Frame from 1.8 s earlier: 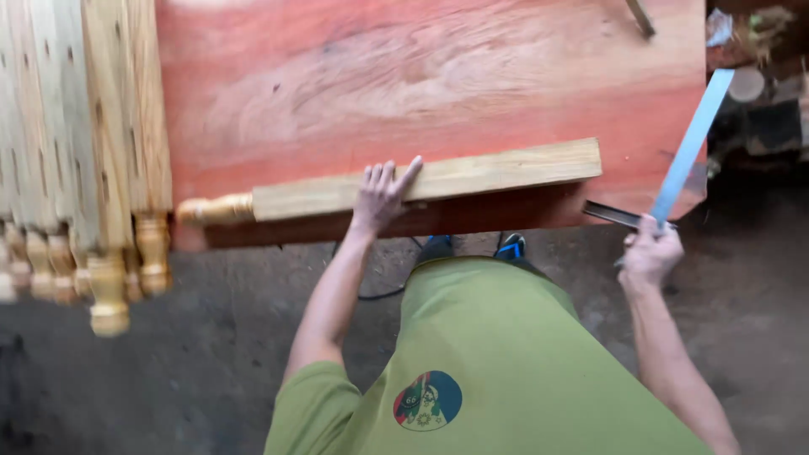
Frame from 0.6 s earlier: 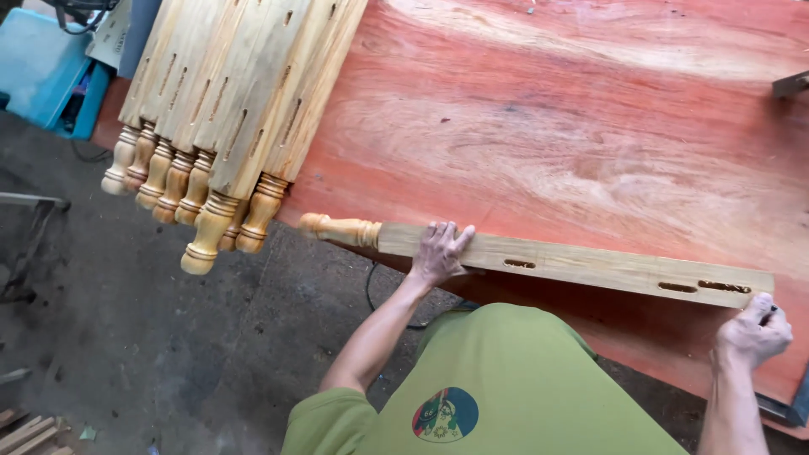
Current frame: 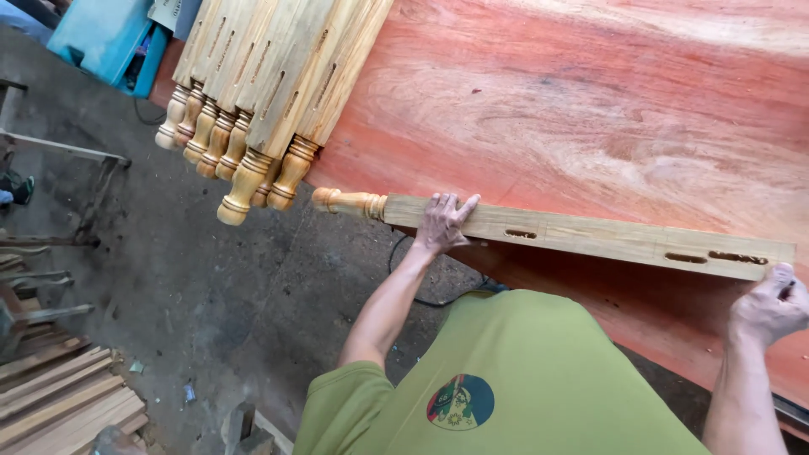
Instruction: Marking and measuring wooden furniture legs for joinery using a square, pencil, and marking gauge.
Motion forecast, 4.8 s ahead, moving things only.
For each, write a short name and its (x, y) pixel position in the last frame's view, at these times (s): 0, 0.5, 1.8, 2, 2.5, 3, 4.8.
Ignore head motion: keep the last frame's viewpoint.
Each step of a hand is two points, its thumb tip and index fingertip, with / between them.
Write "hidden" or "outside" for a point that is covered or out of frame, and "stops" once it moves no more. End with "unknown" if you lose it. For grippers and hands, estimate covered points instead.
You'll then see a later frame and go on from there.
wooden furniture leg with turned end: (554, 231) (539, 227) (424, 187) (421, 177) (420, 177) (421, 181) (505, 209)
slim silver pen: (786, 291) (782, 271) hidden hidden (592, 122) (593, 129) hidden
left hand: (476, 246)/(476, 192) (488, 252)/(469, 196) (407, 223)/(367, 199) (400, 217)/(361, 194) (393, 215)/(360, 198) (396, 215)/(359, 197) (475, 204)/(480, 174)
right hand: (792, 259)/(767, 278) (780, 246)/(766, 281) (576, 78)/(576, 95) (571, 68)/(569, 79) stops

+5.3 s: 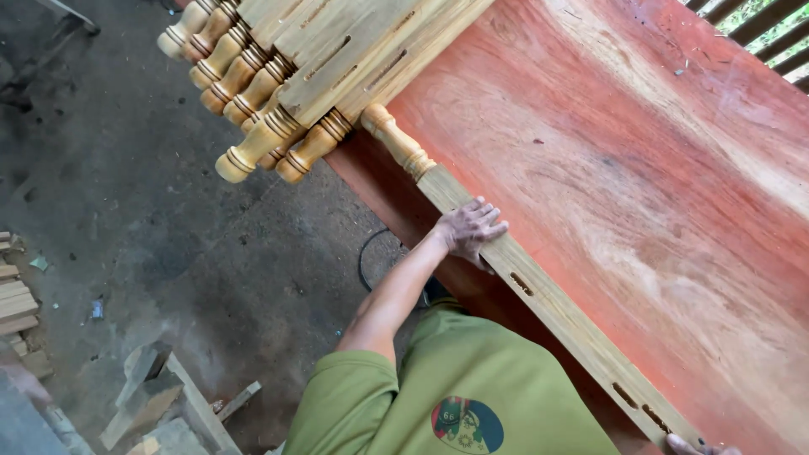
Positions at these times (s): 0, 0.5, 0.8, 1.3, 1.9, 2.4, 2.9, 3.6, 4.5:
slim silver pen: hidden hidden hidden hidden (701, 449) (704, 450) (708, 449) hidden (667, 446)
left hand: (487, 268)/(506, 225) (484, 268)/(505, 226) (483, 272)/(504, 223) (483, 271)/(504, 222) (491, 274)/(504, 222) (489, 272)/(505, 221) (488, 274)/(510, 219) (609, 331)/(615, 305) (506, 254)/(509, 219)

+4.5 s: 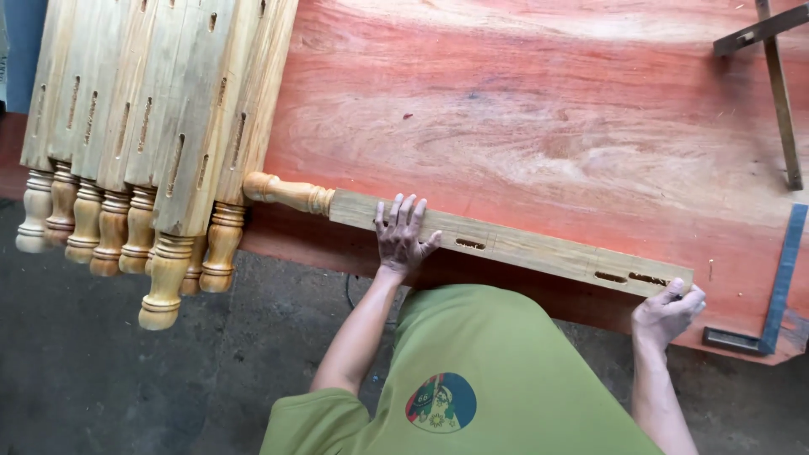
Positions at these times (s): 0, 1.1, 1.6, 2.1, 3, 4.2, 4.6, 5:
wooden furniture leg with turned end: (468, 236) (473, 228) (489, 240) (486, 236) (483, 234) (491, 220) (490, 213) (483, 212)
slim silver pen: (676, 298) (691, 280) (684, 292) (679, 291) (676, 287) (717, 291) (690, 293) (695, 282)
left hand: (441, 233)/(424, 202) (447, 247)/(425, 198) (439, 241)/(424, 202) (441, 244)/(421, 202) (433, 230)/(423, 203) (445, 224)/(434, 189) (441, 219)/(431, 188) (438, 208)/(431, 183)
right hand: (684, 282)/(684, 292) (692, 262)/(689, 278) (692, 278)/(683, 295) (689, 277)/(679, 292) (688, 277)/(688, 286) (702, 269)/(687, 278) (671, 277)/(679, 271) (673, 263)/(679, 263)

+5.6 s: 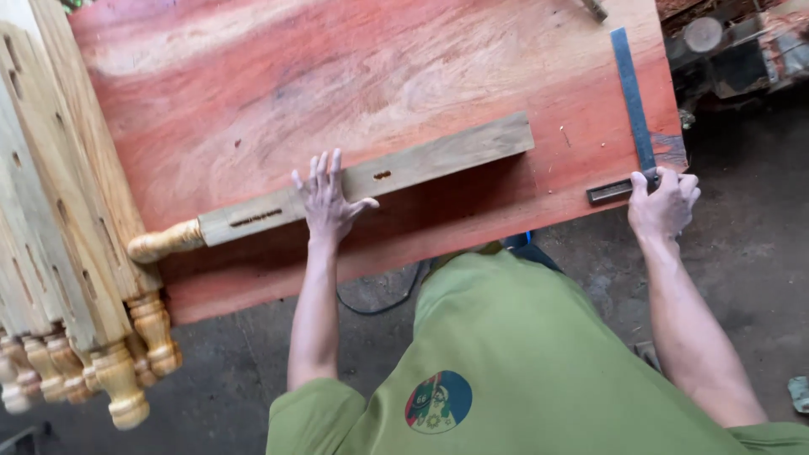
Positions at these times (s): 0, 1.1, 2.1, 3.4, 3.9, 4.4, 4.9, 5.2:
wooden furniture leg with turned end: (341, 187) (338, 200) (312, 218) (245, 212) (205, 267) (188, 349) (134, 340) (152, 328)
metal try square: (641, 139) (627, 131) (627, 131) (627, 131) hidden hidden hidden hidden
slim silver pen: (656, 183) (598, 174) (498, 132) (476, 134) (481, 107) hidden hidden hidden
left hand: (376, 202)/(330, 152) (357, 226)/(343, 177) (351, 245)/(310, 238) (313, 230)/(263, 214) (301, 295)/(263, 290) (338, 339)/(297, 315) (252, 392)/(264, 380) (51, 410)/(68, 404)
right hand: (636, 174)/(657, 172) (589, 158)/(583, 157) (478, 132)/(484, 130) (470, 142)/(479, 139) (469, 116)/(491, 122) (291, 310)/(318, 275) (286, 318)/(310, 283) (287, 305)/(303, 300)

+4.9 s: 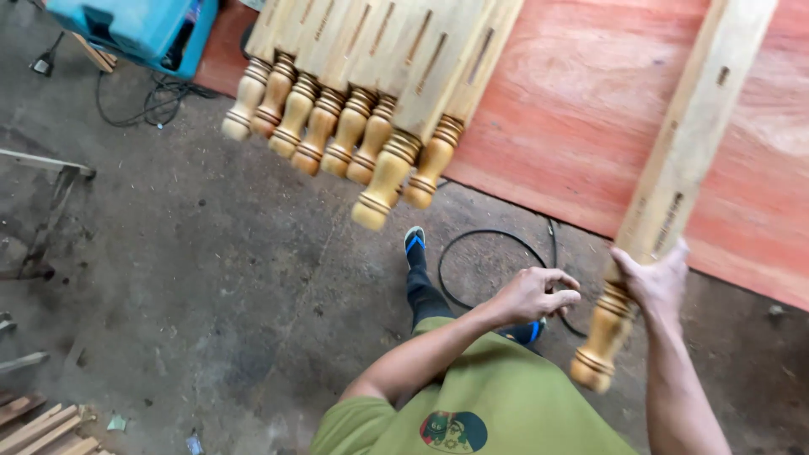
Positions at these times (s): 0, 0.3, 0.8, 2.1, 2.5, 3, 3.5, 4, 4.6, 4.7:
wooden furniture leg with turned end: (679, 158) (603, 164) hidden hidden hidden (372, 100) hidden hidden (664, 169) (670, 172)
sandpaper sheets: hidden outside outside outside (255, 7) outside (230, 7) stops
left hand: (577, 296)/(577, 293) (402, 166)/(408, 172) (237, 94)/(248, 102) outside/(135, 1) outside outside (196, 59)/(193, 35) (324, 162)/(316, 130) (484, 216)/(475, 182) (534, 237)/(524, 200)
right hand: (615, 252)/(672, 238) (606, 241)/(659, 249) (325, 103)/(342, 77) outside outside/(255, 7) outside (254, 94)/(268, 81) (426, 249)/(445, 245) (601, 287)/(621, 286) (607, 283)/(630, 285)

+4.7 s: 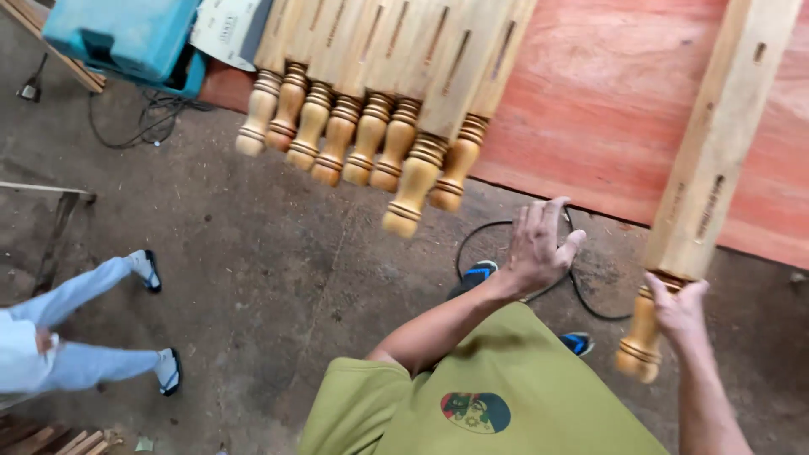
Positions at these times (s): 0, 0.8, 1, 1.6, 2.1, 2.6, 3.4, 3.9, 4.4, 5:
wooden furniture leg with turned end: (708, 158) (709, 151) (761, 134) (697, 135) (723, 122) (716, 120) stops
left hand: (581, 238)/(566, 200) (652, 332)/(618, 308) (722, 307)/(645, 265) (715, 168)/(674, 138) (761, 138)/(705, 115) outside outside outside outside outside/(791, 211)
right hand: (648, 275)/(671, 275) (782, 333)/(770, 322) outside outside outside outside outside outside outside outside

